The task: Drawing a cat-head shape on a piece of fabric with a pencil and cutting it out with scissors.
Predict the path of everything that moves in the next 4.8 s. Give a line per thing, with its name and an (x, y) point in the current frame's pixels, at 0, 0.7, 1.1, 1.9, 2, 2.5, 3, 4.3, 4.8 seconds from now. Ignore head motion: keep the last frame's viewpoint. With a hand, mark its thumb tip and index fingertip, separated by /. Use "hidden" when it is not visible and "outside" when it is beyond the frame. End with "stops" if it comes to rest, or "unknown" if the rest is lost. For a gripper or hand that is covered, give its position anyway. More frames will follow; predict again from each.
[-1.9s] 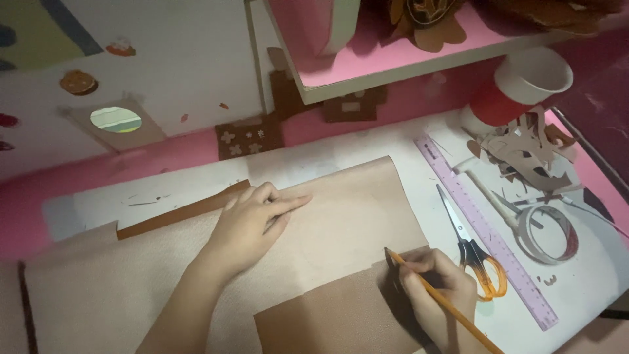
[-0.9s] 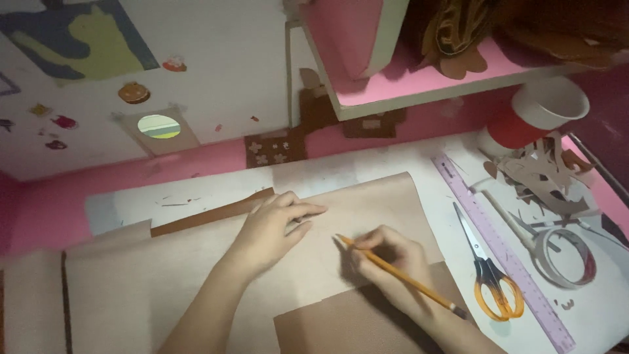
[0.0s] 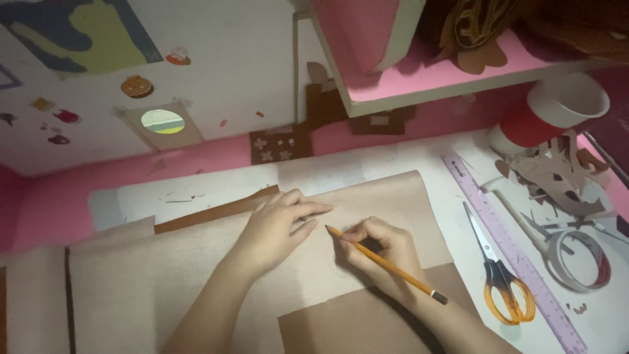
orange pencil: (386, 265) (386, 264) (387, 266) (387, 262) (393, 260) (385, 263) (385, 261) (406, 247) (404, 238)
right hand: (343, 244)/(347, 249) (344, 245)/(348, 249) (344, 248)/(348, 250) (346, 240)/(348, 245) (348, 238)/(352, 244) (343, 241)/(347, 245) (344, 240)/(347, 245) (358, 233)/(362, 232) (358, 220)/(362, 220)

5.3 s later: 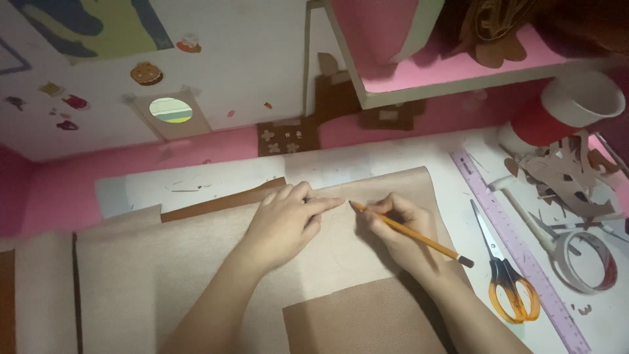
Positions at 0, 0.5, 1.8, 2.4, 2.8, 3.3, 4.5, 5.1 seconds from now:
orange pencil: (411, 233) (432, 215) (418, 207) (416, 173) (414, 176) (414, 178) (478, 223) (433, 225)
right hand: (360, 217)/(364, 219) (360, 199)/(368, 201) (353, 197)/(363, 210) (358, 173)/(374, 192) (358, 178)/(373, 194) (366, 180)/(378, 195) (427, 199)/(432, 198) (375, 217)/(382, 213)

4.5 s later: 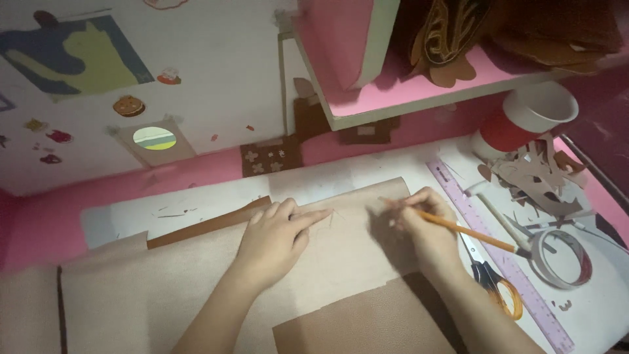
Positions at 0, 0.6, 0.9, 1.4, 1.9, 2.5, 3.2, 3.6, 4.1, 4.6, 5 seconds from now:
orange pencil: (454, 227) (413, 232) (417, 232) (457, 240) (413, 255) (416, 254) (420, 251) (478, 220) (429, 200) (432, 198) (433, 197)
right hand: (406, 208)/(410, 206) (358, 228)/(364, 224) (361, 231)/(367, 228) (413, 221)/(414, 215) (362, 236)/(374, 241) (363, 230)/(369, 233) (375, 233)/(377, 232) (430, 191)/(434, 191) (383, 192)/(400, 216) (383, 187)/(391, 208) (383, 182)/(388, 202)

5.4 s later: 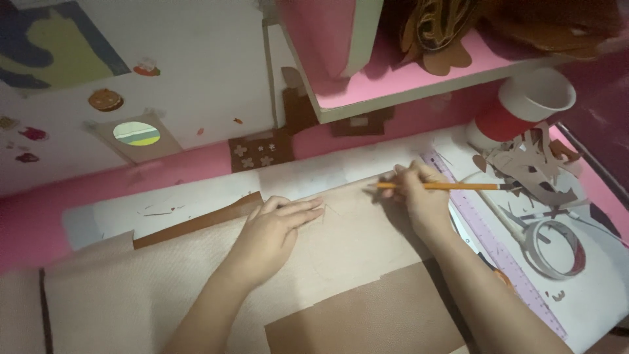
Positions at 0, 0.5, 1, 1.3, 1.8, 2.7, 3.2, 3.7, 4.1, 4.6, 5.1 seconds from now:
orange pencil: (442, 186) (426, 159) (422, 174) (422, 168) (421, 170) (482, 159) (431, 190) (439, 194) (434, 194) (435, 198) (449, 195)
left hand: (291, 223)/(319, 216) (322, 211)/(346, 199) (321, 210)/(347, 197) (320, 210)/(345, 197) (321, 210)/(346, 197) (305, 200)/(331, 192) (308, 209)/(334, 206) stops
right hand: (382, 167)/(387, 186) (370, 157)/(384, 175) (359, 170)/(373, 192) (370, 182)/(383, 196) (374, 185)/(384, 197) (439, 138)/(445, 157) (374, 181)/(385, 203) (391, 196)/(396, 210) (384, 194)/(388, 209) (388, 193)/(391, 209) (398, 193)/(400, 206)

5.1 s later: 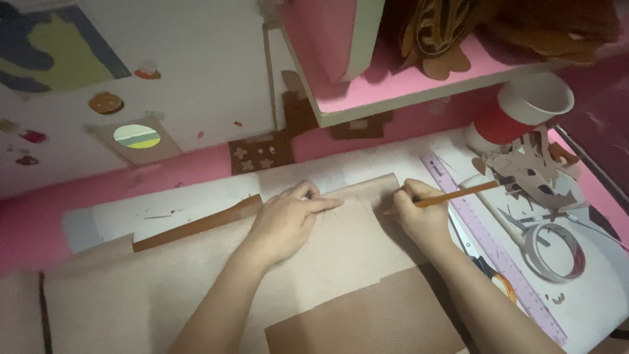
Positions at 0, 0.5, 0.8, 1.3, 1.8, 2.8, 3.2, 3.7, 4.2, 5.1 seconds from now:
orange pencil: (449, 197) (507, 207) (402, 286) (443, 189) (485, 210) (427, 263) (462, 235) (514, 205) (444, 204) (448, 219)
orange-handled scissors: (484, 265) (484, 265) (484, 265) (484, 265) (484, 265) (484, 265) (484, 265) (484, 265) (484, 265) (562, 294)
beige and brown fabric sheet: (245, 292) (245, 292) (245, 292) (245, 292) (245, 292) (243, 308) stops
left hand: (309, 213)/(334, 210) (289, 226)/(308, 215) (286, 238)/(303, 219) (339, 228)/(352, 215) (314, 219)/(324, 204) (303, 237)/(300, 211) (299, 240)/(302, 206) (325, 259)/(329, 218) outside (266, 317)/(292, 301)
right hand: (399, 195)/(400, 208) (446, 185)/(453, 205) (356, 270)/(361, 268) (395, 175)/(410, 198) (438, 206)/(451, 224) (419, 248)/(391, 245) (433, 228)/(378, 226) (500, 176)/(477, 181) (446, 207)/(430, 186) (556, 294)/(556, 280)

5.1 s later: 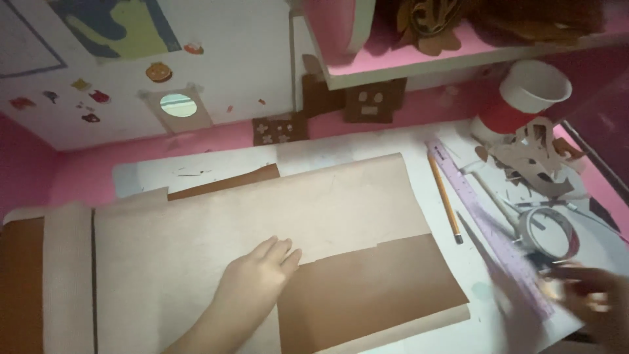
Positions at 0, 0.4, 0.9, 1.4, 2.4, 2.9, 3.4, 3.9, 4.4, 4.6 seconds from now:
orange-handled scissors: (539, 262) (410, 317) (347, 315) (338, 311) (318, 299) (319, 280) (308, 253) (298, 234) (299, 225) (300, 227)
left hand: (269, 268)/(292, 255) (268, 261)/(288, 258) (284, 257)/(288, 261) (284, 255)/(295, 252) (280, 259)/(289, 261) (286, 259)/(292, 259) (288, 251)/(291, 250) (285, 247)/(279, 266) (284, 249)/(287, 257) (284, 248)/(288, 256)
right hand: (547, 279)/(548, 268) (415, 338)/(425, 337) (347, 328)/(347, 333) unknown

